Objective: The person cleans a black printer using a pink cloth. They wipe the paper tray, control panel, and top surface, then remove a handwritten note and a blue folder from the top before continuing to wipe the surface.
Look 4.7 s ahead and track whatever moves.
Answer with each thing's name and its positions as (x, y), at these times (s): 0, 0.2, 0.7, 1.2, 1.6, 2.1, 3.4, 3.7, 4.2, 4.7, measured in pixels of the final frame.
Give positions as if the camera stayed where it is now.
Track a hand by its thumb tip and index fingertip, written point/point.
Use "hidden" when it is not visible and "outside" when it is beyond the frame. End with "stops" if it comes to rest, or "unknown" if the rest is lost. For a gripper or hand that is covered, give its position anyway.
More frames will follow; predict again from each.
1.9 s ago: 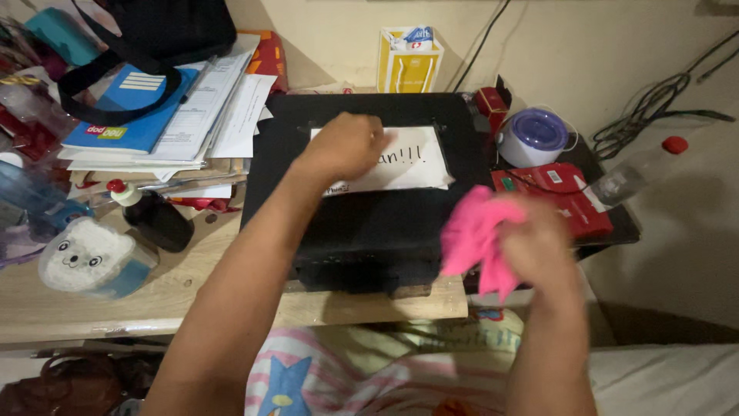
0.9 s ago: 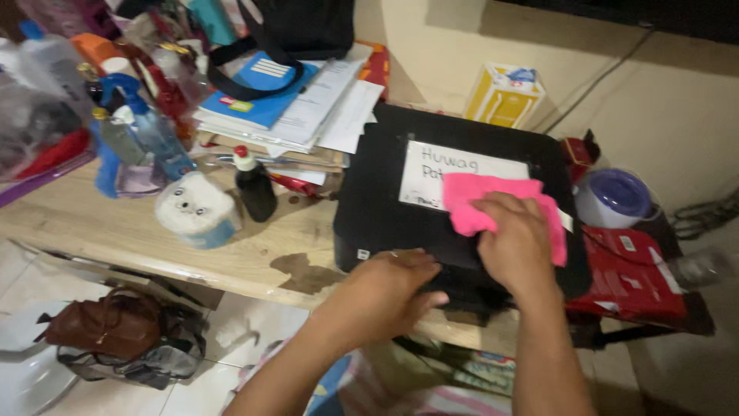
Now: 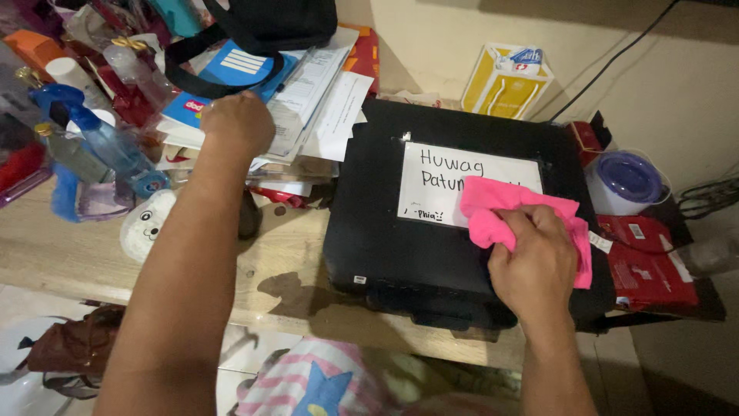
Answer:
pink cloth: (523, 224) (527, 226) (534, 223) (666, 214) (437, 256) (544, 239) (532, 264) (472, 242) (507, 241) (535, 253)
blue notebook: (229, 87) (231, 86) (338, 80) (498, 244) (511, 246) (501, 248) (500, 249) (509, 246) (503, 247) (501, 248)
left hand: (256, 112)/(246, 108) (256, 102)/(249, 99) (318, 145)/(308, 123) (450, 285)/(467, 257) (431, 294)/(437, 277) (425, 293)/(432, 267) (425, 293)/(430, 271) (416, 295)/(426, 280) (417, 298)/(430, 270) (409, 305)/(430, 273)
right hand: (505, 243)/(500, 211) (508, 244)/(503, 212) (526, 236)/(522, 204) (653, 213)/(679, 188) (442, 281)/(420, 235) (527, 258)/(527, 223) (492, 275)/(490, 219) (441, 258)/(432, 206) (462, 242)/(466, 202) (490, 258)/(492, 209)

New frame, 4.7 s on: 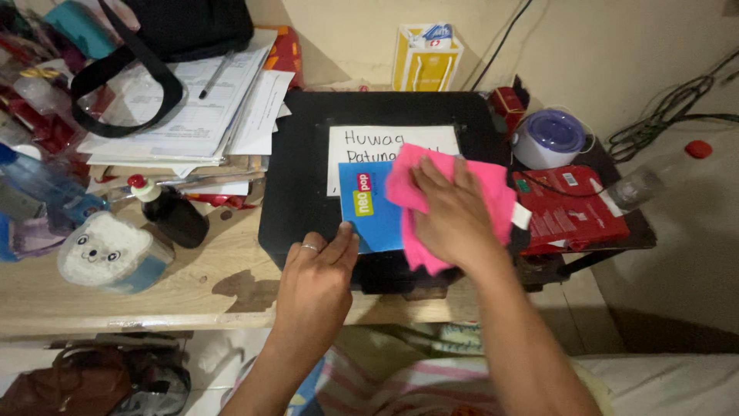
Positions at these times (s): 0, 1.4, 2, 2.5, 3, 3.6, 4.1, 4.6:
pink cloth: (450, 206) (461, 196) (401, 216) (385, 209) (405, 197) (407, 203) (447, 206) (457, 238)
left hand: (336, 274)/(351, 240) (336, 272)/(348, 237) (337, 272)/(349, 243) (337, 269)/(347, 243) (338, 269)/(343, 246) (337, 268)/(351, 243) (348, 264)/(350, 247) (352, 259)/(354, 246)
right hand: (413, 219)/(407, 173) (426, 196)/(435, 159) (374, 240)/(366, 192) (354, 225)/(347, 178) (367, 208)/(367, 168) (370, 213)/(373, 168) (401, 210)/(408, 168) (424, 263)/(420, 208)

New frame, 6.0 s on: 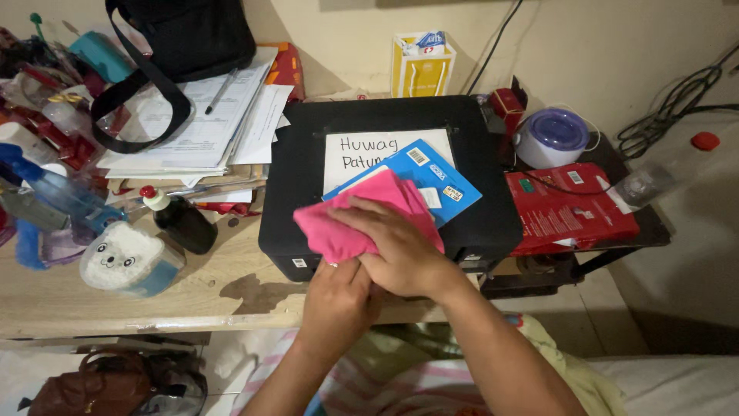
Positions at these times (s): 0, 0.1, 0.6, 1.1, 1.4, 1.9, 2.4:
pink cloth: (367, 217) (375, 214) (396, 220) (411, 202) (383, 210) (383, 207) (389, 213)
blue notebook: (406, 198) (406, 197) (401, 198) (390, 188) (394, 187) (396, 189) (401, 189)
left hand: (379, 282)/(374, 269) (381, 285)/(375, 267) (376, 280)/(376, 256) (363, 251)/(366, 237) (358, 252)/(357, 238) (357, 255)/(358, 242) (363, 254)/(357, 246)
right hand: (370, 254)/(332, 213) (370, 247)/(343, 207) (402, 246)/(364, 213) (391, 221)/(383, 184) (373, 226)/(349, 190) (368, 227)/(341, 184) (379, 241)/(346, 190)

